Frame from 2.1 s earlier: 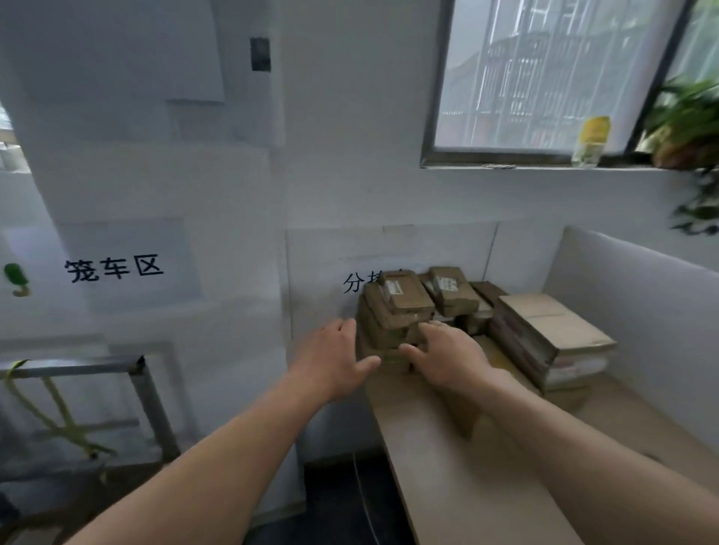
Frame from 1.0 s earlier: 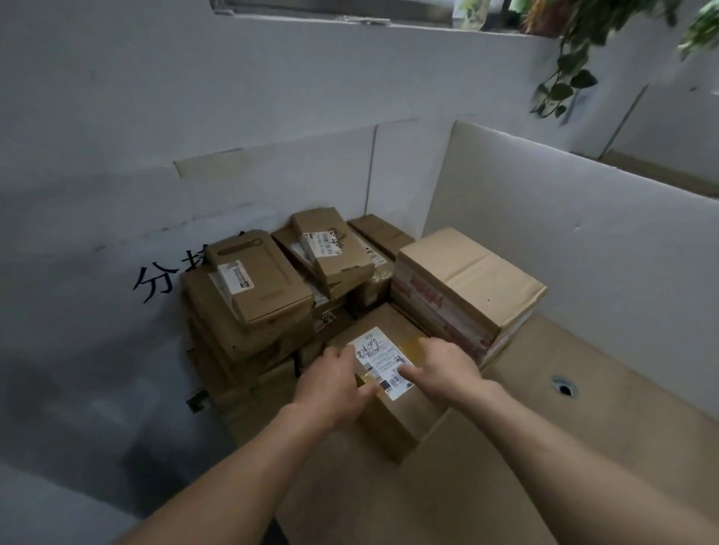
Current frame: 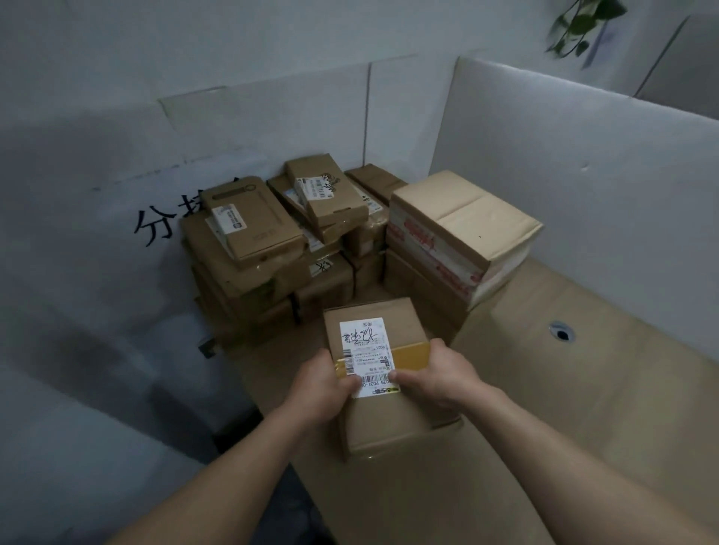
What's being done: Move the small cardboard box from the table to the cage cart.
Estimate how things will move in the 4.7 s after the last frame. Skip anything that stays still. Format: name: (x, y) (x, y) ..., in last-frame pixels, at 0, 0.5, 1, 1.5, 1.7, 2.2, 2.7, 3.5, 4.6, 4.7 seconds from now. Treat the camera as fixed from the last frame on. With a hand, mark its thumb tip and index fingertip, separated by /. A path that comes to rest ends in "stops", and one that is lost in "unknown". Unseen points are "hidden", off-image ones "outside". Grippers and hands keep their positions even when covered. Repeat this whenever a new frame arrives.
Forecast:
cardboard box with yellow tape and label: (385, 369) (358, 470) outside hidden hidden hidden outside outside hidden hidden
left hand: (359, 377)/(342, 363) (345, 527)/(294, 490) outside unknown
right hand: (385, 374)/(423, 352) (367, 489)/(398, 461) outside unknown

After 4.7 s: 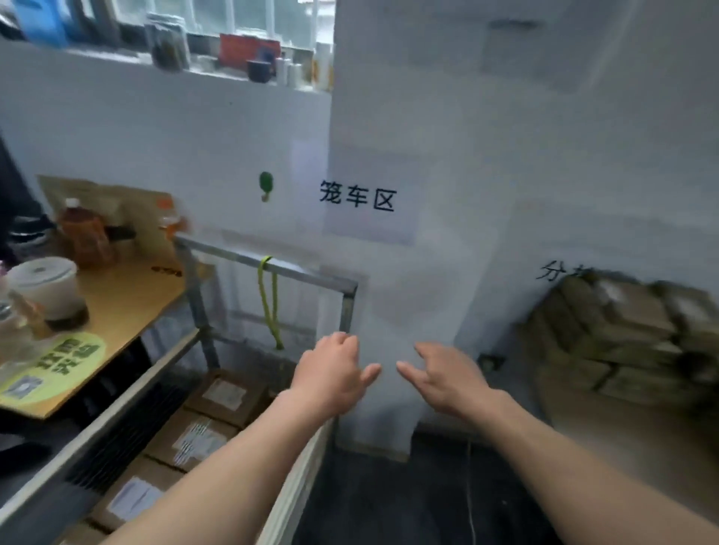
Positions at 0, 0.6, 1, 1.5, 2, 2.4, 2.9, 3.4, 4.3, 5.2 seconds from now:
plain-topped cardboard box with red and white tape: outside outside outside outside outside outside outside outside (669, 532) (572, 426)
left hand: (379, 362)/(354, 342) (655, 354)/(615, 321) outside outside outside outside outside outside (654, 501)/(625, 468) (557, 421)/(526, 399)
right hand: (396, 361)/(415, 359) (680, 356)/(687, 363) outside outside outside outside outside outside (696, 534)/outside (585, 419)/(606, 422)

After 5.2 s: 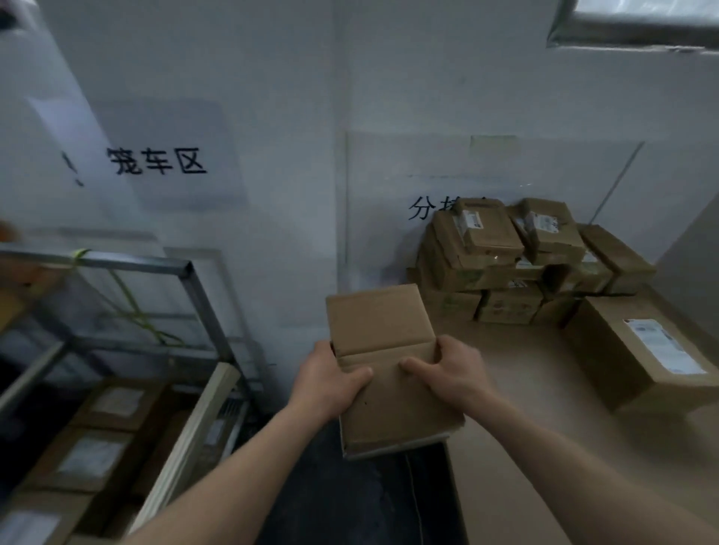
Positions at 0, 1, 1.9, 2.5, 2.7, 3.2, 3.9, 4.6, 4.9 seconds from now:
plain-topped cardboard box with red and white tape: (390, 367) (72, 428) (123, 457) (137, 495) (134, 497) (137, 501) (128, 493) (128, 493) hidden
left hand: (370, 367)/(341, 352) (49, 450)/(14, 460) (125, 481)/(97, 495) (125, 535)/(109, 540) (124, 536)/(102, 540) outside/(92, 537) (11, 451)/outside (110, 319)/(87, 294) (234, 283)/(213, 257)
right hand: (399, 358)/(426, 355) (79, 415)/(118, 393) (126, 447)/(134, 432) (144, 483)/(145, 468) (146, 479)/(138, 467) (158, 477)/(148, 466) (30, 432)/(53, 408) (129, 318)/(162, 304) (257, 281)/(277, 268)

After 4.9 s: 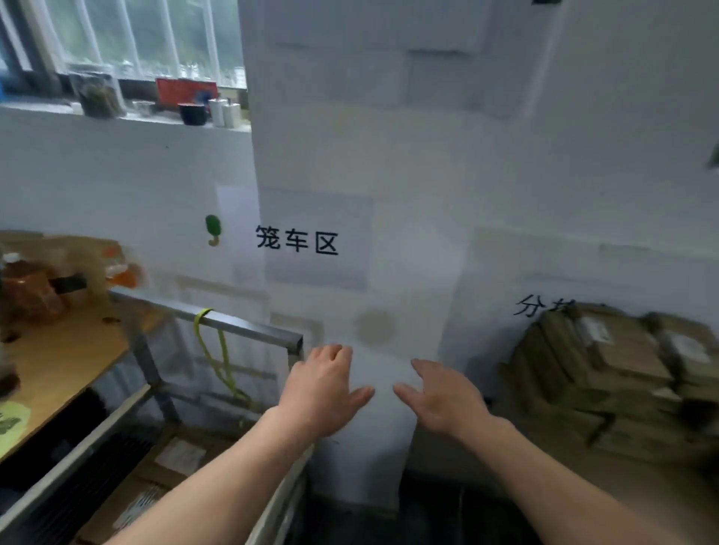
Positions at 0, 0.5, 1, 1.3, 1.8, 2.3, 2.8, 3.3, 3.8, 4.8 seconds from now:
cardboard box with purple-logo label: hidden outside outside outside outside outside outside outside (505, 494) (221, 484)
left hand: (374, 382)/(350, 345) (609, 409)/(566, 352) outside outside outside outside outside outside/(644, 498) (491, 497)/(463, 444) (183, 508)/(149, 477)
right hand: (394, 381)/(407, 365) (636, 411)/(641, 408) outside outside outside outside outside outside (527, 493)/(547, 481) (219, 486)/(240, 461)

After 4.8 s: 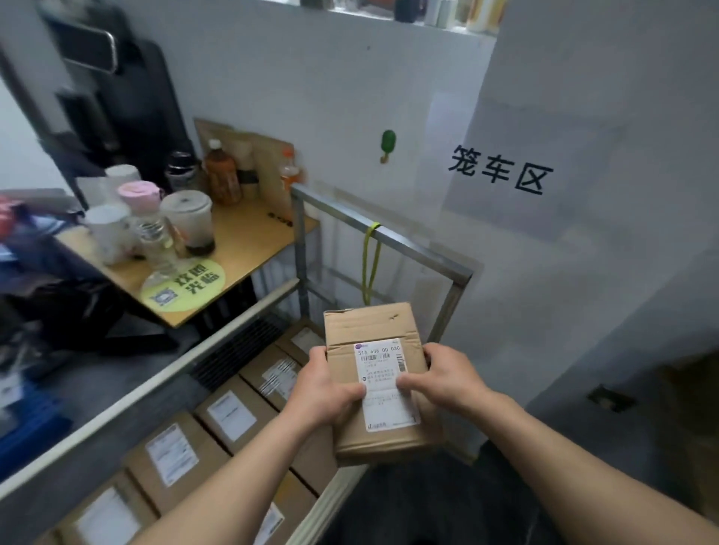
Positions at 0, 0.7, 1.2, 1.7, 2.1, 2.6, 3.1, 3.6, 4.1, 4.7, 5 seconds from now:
cardboard box with purple-logo label: (380, 380) (355, 346) (354, 378) (351, 391) (354, 396) (358, 391) (358, 391) (358, 391) (358, 391) hidden hidden
left hand: (364, 388)/(334, 353) (351, 368)/(315, 350) (349, 400)/(322, 385) (345, 415)/(325, 403) (344, 419)/(333, 407) (341, 396)/(327, 391) (330, 345)/(308, 329) (420, 337)/(398, 311) (644, 396)/(600, 348) outside outside
right hand: (396, 381)/(408, 367) (363, 341)/(363, 326) (356, 370)/(361, 360) (358, 384)/(356, 373) (362, 385)/(358, 373) (347, 377)/(348, 372) (335, 337)/(344, 322) (433, 338)/(443, 322) (672, 403)/(678, 387) outside outside

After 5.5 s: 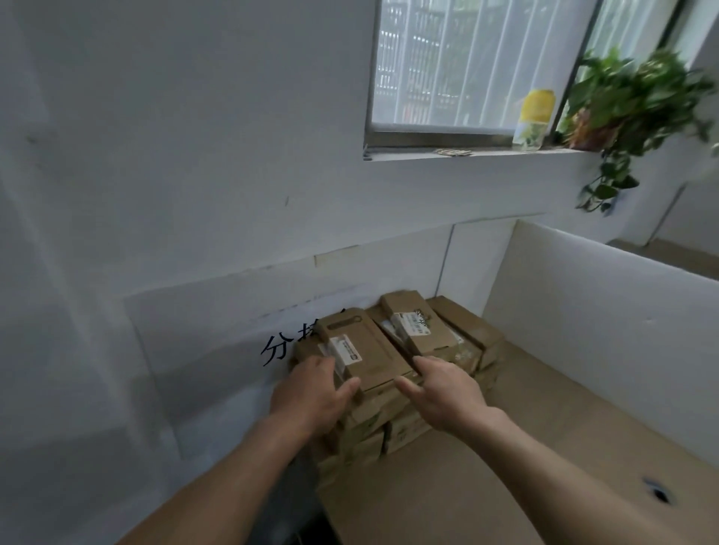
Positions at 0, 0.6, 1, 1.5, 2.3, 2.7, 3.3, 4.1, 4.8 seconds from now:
flat cardboard box with printed zipper mark: (362, 351) (362, 351) (362, 351) (365, 349) (365, 352) (366, 343) (339, 362) outside hidden
slim cardboard box with scribbled label: (418, 324) (418, 324) (418, 324) (411, 330) (416, 345) (426, 341) (413, 342) outside hidden
left hand: (358, 372)/(341, 361) (383, 342)/(360, 327) (374, 356)/(347, 340) (364, 367)/(353, 346) (352, 357)/(346, 336) (348, 362)/(341, 319) (319, 401)/(302, 337) unknown
right hand: (393, 373)/(408, 368) (420, 340)/(434, 333) (412, 342)/(432, 322) (410, 360)/(426, 329) (437, 362)/(433, 340) (443, 363)/(442, 326) (442, 368)/(444, 321) outside unknown

